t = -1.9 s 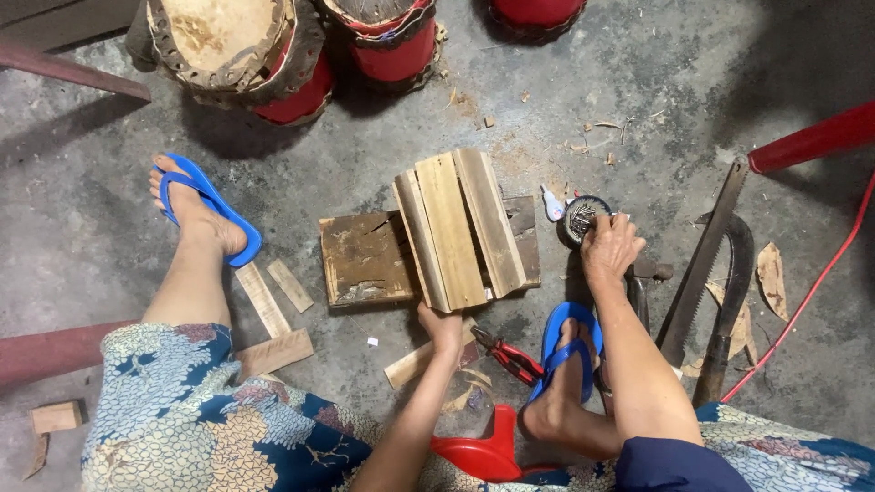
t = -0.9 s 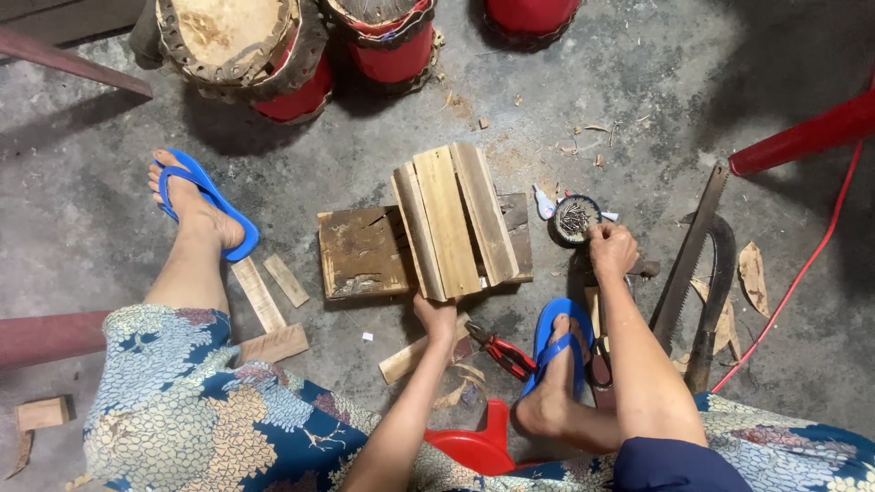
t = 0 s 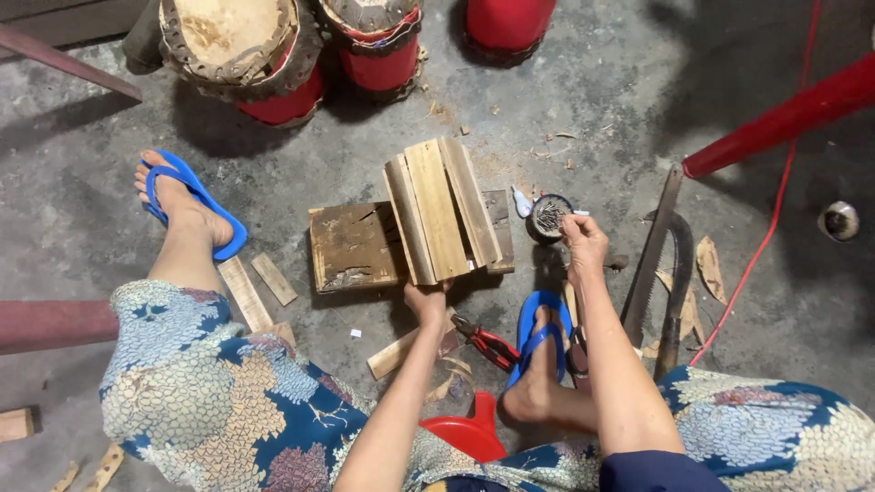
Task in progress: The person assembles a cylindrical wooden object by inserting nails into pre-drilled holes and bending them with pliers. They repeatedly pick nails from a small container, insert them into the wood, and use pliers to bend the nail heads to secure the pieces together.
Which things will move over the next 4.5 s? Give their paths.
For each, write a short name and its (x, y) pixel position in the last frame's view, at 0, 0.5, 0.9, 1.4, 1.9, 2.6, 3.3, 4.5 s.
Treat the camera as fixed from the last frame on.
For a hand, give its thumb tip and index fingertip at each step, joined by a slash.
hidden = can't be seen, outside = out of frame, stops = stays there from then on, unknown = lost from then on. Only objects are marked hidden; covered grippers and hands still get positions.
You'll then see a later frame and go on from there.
right hand: (564, 219)/(568, 217) (570, 233)/(570, 235) (558, 225)/(552, 222) (554, 229)/(550, 223) (554, 236)/(550, 225) (550, 236)/(554, 229) (550, 232)/(558, 233) (477, 284)/(478, 275)

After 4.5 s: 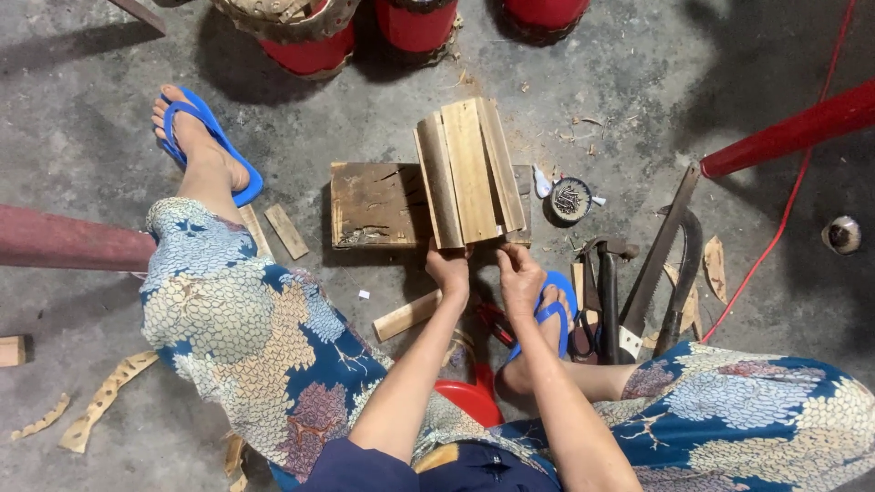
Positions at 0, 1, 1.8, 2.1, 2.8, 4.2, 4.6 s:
red-handled pliers: (495, 323) (495, 323) (495, 323) (495, 323) (495, 323) (483, 321) (513, 309)
left hand: (466, 245)/(449, 236) (465, 262)/(462, 262) (474, 266)/(470, 258) (474, 266)/(468, 255) (477, 253)/(470, 246) (470, 259)/(468, 262) (474, 255)/(466, 253)
right hand: (499, 253)/(500, 245) (502, 244)/(503, 240) (490, 247)/(489, 254) (487, 251)/(489, 259) (492, 252)/(490, 262) (483, 330)/(487, 318) (513, 314)/(520, 299)

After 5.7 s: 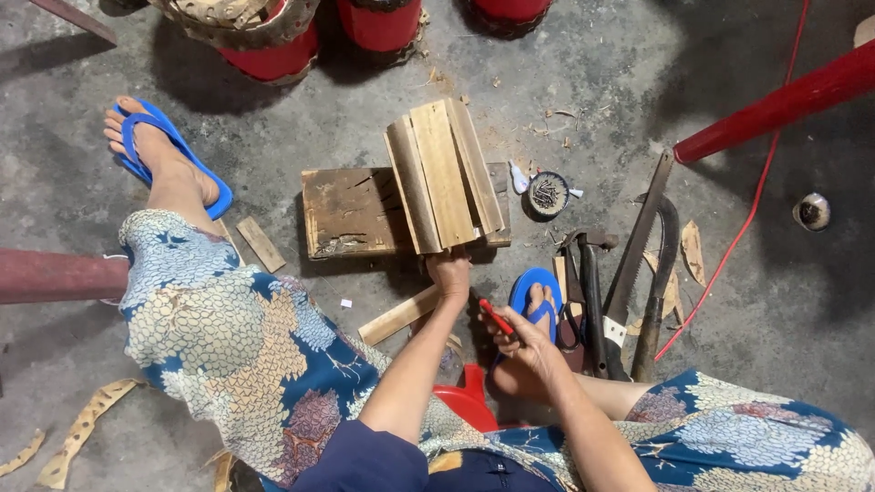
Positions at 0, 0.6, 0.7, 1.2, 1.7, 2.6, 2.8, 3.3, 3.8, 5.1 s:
wooden slat cylinder: (443, 176) (446, 178) (444, 179) (444, 177) (444, 174) (443, 173) (444, 171) (446, 174) (449, 158) (448, 160)
red-handled pliers: (496, 317) (486, 313) (485, 310) (478, 303) (490, 252) (484, 243) (488, 242) (492, 241) (487, 241) (495, 244)
left hand: (468, 251)/(464, 256) (462, 249)/(458, 252) (462, 249)/(459, 251) (463, 246)/(462, 252) (453, 247)/(448, 245) (453, 252)/(445, 245) (451, 255)/(444, 248) (448, 249)/(439, 242) (454, 242)/(424, 243) (432, 240)/(394, 194)
right hand: (493, 306)/(492, 315) (487, 323)/(492, 323) (490, 316)/(497, 314) (472, 330)/(493, 307) (495, 274)/(505, 253) (493, 271)/(503, 241) (492, 269)/(500, 235) (498, 267)/(505, 238) (494, 267)/(501, 247) (501, 267)/(507, 248)

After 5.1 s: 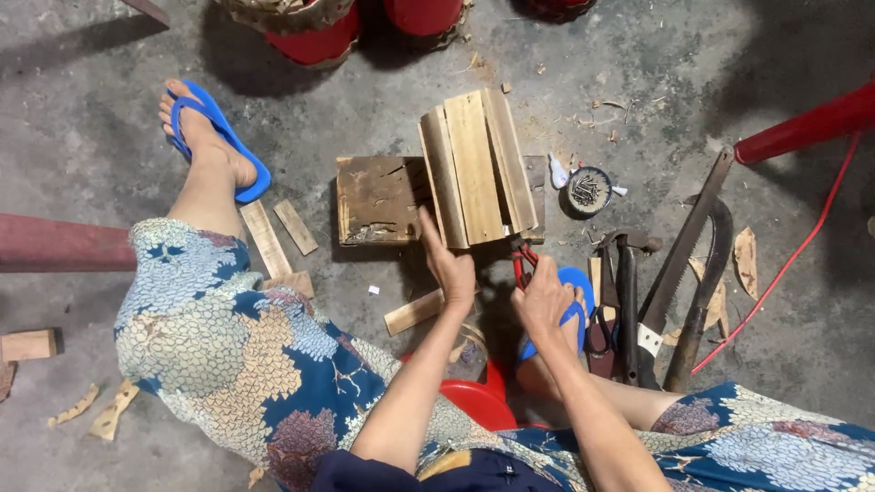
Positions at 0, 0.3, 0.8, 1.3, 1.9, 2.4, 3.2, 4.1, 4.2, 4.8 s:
red-handled pliers: (522, 260) (537, 264) (534, 268) (508, 290) (489, 310) stops
left hand: (457, 252)/(419, 205) (464, 229)/(440, 219) (454, 229)/(439, 225) (455, 233)/(437, 223) (464, 228)/(450, 222) (467, 238)/(435, 222) (477, 226)/(459, 227) (477, 238)/(459, 230) (478, 242)/(458, 233) (472, 239)/(457, 234)
right hand: (527, 281)/(534, 263) (531, 289)/(542, 273) (519, 295)/(541, 274) (499, 306)/(518, 294) (492, 253)/(497, 232) (484, 258)/(488, 237) (485, 243)/(490, 230) (492, 239)/(495, 235) stops

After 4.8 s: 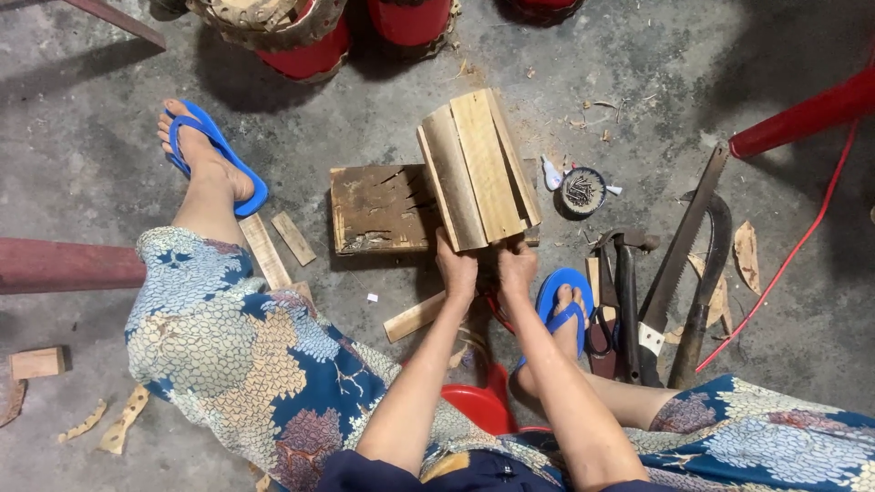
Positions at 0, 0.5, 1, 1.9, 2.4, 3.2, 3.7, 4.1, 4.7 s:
red-handled pliers: (496, 309) (496, 309) (499, 303) (509, 267) (523, 258) (530, 264) (494, 309) stops
right hand: (498, 243)/(504, 239) (500, 260)/(508, 258) (495, 318)/(511, 303) (509, 280)/(518, 267) (523, 278)/(531, 257) (515, 293)/(530, 279) (493, 296)/(512, 294) (525, 250)/(529, 227) (513, 254)/(514, 224)

